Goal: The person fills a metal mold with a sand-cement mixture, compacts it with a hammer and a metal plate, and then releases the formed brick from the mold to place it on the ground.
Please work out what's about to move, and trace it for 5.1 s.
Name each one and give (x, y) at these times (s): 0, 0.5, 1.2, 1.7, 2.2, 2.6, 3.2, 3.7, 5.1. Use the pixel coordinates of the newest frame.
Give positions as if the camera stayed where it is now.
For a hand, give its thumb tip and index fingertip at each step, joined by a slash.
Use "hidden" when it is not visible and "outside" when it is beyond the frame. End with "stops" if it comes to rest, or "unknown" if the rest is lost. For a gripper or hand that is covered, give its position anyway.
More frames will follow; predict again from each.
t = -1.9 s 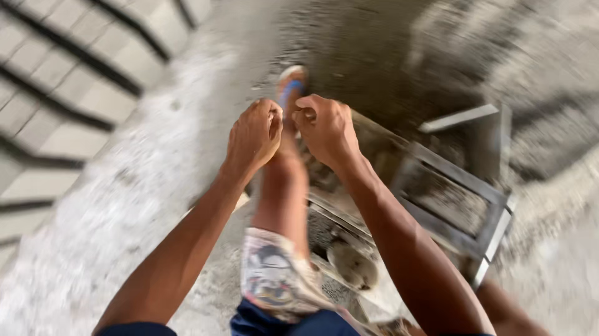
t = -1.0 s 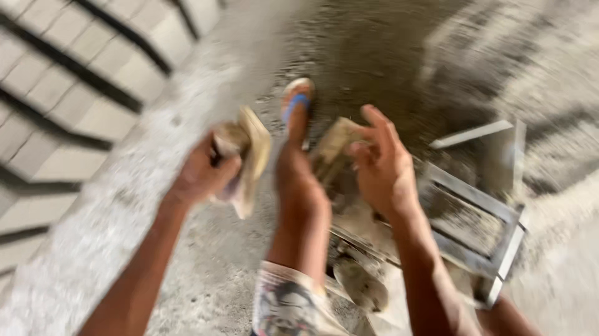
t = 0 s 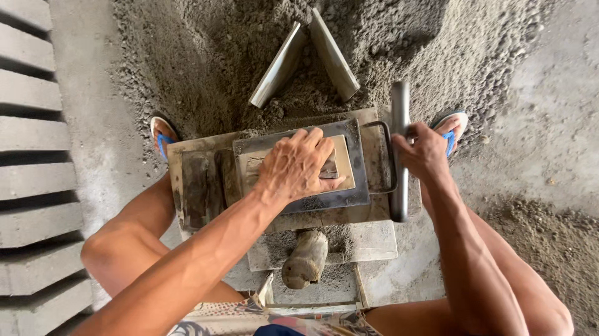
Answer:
wooden tamper block with handle: (296, 169) (295, 178) (292, 174) (287, 175) (287, 175) (289, 175) (287, 177) (283, 181) (74, 219)
steel pipe hammer: (400, 151) (401, 162) (316, 220) (319, 228) (326, 224) (318, 217) (321, 213) (320, 200) (362, 161)
left hand: (343, 188)/(322, 158) (340, 199)/(318, 160) (274, 209)/(264, 158) (274, 215)/(263, 159) (274, 213)/(263, 160) (273, 211)/(262, 161) (273, 213)/(265, 160) (271, 216)/(262, 164) (135, 216)/(106, 187)
right hand: (389, 145)/(403, 144) (398, 131)/(393, 93) (297, 201)/(304, 220) (296, 208)/(303, 229) (302, 198)/(305, 224) (301, 198)/(299, 222) (304, 201)/(298, 222) (299, 222)/(294, 223) (144, 199)/(115, 174)

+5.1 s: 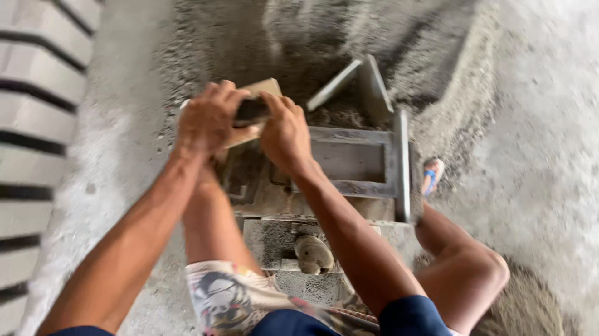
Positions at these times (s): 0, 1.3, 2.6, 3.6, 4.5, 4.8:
wooden tamper block with handle: (239, 112) hidden hidden hidden (210, 237) (210, 237)
flat metal scraper sheet: hidden hidden outside outside (414, 204) (444, 152)
left hand: (252, 137)/(247, 104) (348, 151)/(348, 127) outside/(506, 325) outside/(580, 314) (340, 165)/(341, 146) (327, 155)/(331, 135)
right hand: (273, 124)/(261, 96) (380, 169)/(403, 155) outside outside (399, 207)/(411, 205) (447, 171)/(453, 169)

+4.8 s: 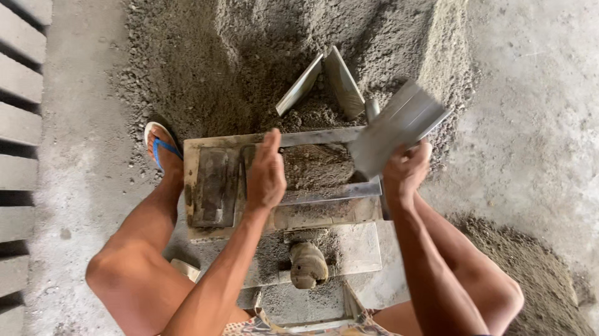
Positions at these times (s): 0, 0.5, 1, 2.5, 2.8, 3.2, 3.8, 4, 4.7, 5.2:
flat metal scraper sheet: (398, 129) (340, 169) (375, 146) (382, 153) (396, 141) (344, 160) (393, 196) (575, 267) outside (446, 258)
left hand: (279, 160)/(280, 137) (293, 162)/(290, 141) (293, 162)/(290, 139) (291, 161)/(289, 137) (292, 155)/(290, 133) (301, 156)/(303, 131) (317, 179)/(325, 153) (483, 228)/(492, 210) outside (396, 178)/(402, 168)
right hand: (405, 148)/(410, 145) (346, 174)/(366, 145) (376, 153)/(384, 138) (384, 159)/(400, 157) (398, 144)/(412, 142) (343, 164)/(359, 169) (395, 201)/(421, 197) (591, 282)/(587, 280) outside (453, 267)/(459, 259)

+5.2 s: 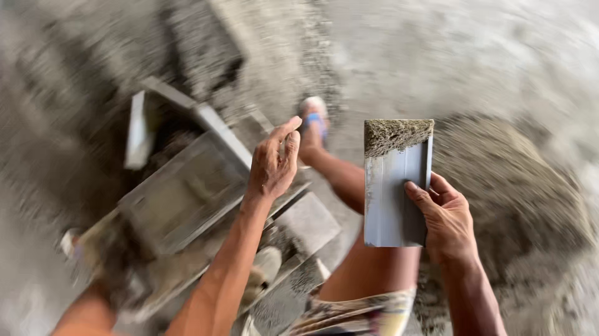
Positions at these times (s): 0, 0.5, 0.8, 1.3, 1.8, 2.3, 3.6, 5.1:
flat metal scraper sheet: (398, 183) (236, 159) (169, 181) (161, 204) (236, 125) (202, 144) (205, 154) hidden
left hand: (294, 137)/(300, 122) (70, 213)/(79, 194) (55, 226)/(67, 206) (76, 221)/(83, 201) (130, 199)/(124, 181) (130, 203)/(127, 183) (121, 185)/(130, 159) (111, 244)/(91, 258)
right hand: (407, 188)/(412, 176) (238, 160)/(243, 145) (167, 182)/(182, 165) (164, 208)/(173, 175) (238, 130)/(252, 116) (208, 147)/(210, 129) (211, 159)/(227, 150) (157, 213)/(156, 208)

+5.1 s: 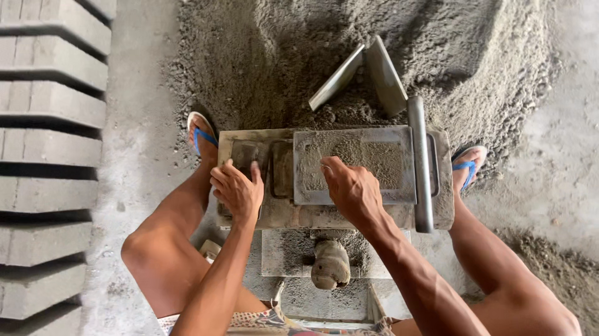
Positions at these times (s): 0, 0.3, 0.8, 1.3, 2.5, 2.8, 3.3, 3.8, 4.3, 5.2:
steel pipe hammer: (420, 164) (420, 164) (424, 164) (421, 161) (392, 159) (373, 200) (371, 183) (373, 187) (370, 206) (446, 181)
dark metal press plate with handle: (243, 177) (244, 179) (338, 167) (349, 166) (344, 168) (342, 169) (343, 164) (342, 168) (350, 162) (351, 171)
left hand: (252, 168)/(232, 169) (256, 174)/(234, 177) (352, 187)/(341, 159) (370, 184)/(358, 158) (336, 202)/(325, 150) (336, 201)/(325, 149) (339, 198)/(325, 149) (339, 202)/(326, 151) (342, 199)/(323, 149) (279, 140)/(273, 152)
right hand: (327, 179)/(324, 172) (371, 173)/(376, 161) (440, 180)/(433, 186) (442, 177)/(436, 180) (382, 148)/(379, 161) (355, 166)/(354, 194) (360, 153)/(357, 179) (366, 168)/(364, 188) (358, 186)/(357, 203) (436, 181)/(446, 186)

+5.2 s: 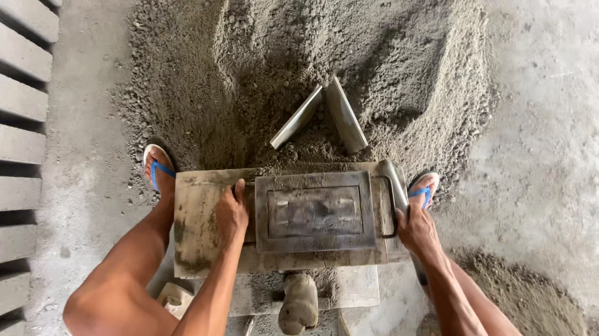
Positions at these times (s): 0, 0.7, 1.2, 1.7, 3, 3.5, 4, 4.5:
steel pipe hammer: (404, 217) (394, 202) stops
rectangular metal brick mold with handles: (315, 212) (306, 258) (304, 216) (317, 326) (303, 291) stops
dark metal press plate with handle: (314, 212) (307, 258) (304, 218) outside outside (227, 258) (189, 208) (196, 228)
left hand: (240, 185)/(235, 194) (227, 245)/(227, 251) (263, 159)/(250, 160) (236, 299)/(237, 320) outside/(319, 330) (237, 261)/(211, 251) (202, 205)/(180, 207) (236, 279)/(252, 290)
right hand: (396, 216)/(405, 220) (366, 209)/(365, 205) (386, 228)/(382, 225) (403, 292)/(394, 301) outside (276, 266)/(264, 256) (220, 213)/(207, 193) (388, 281)/(377, 276)

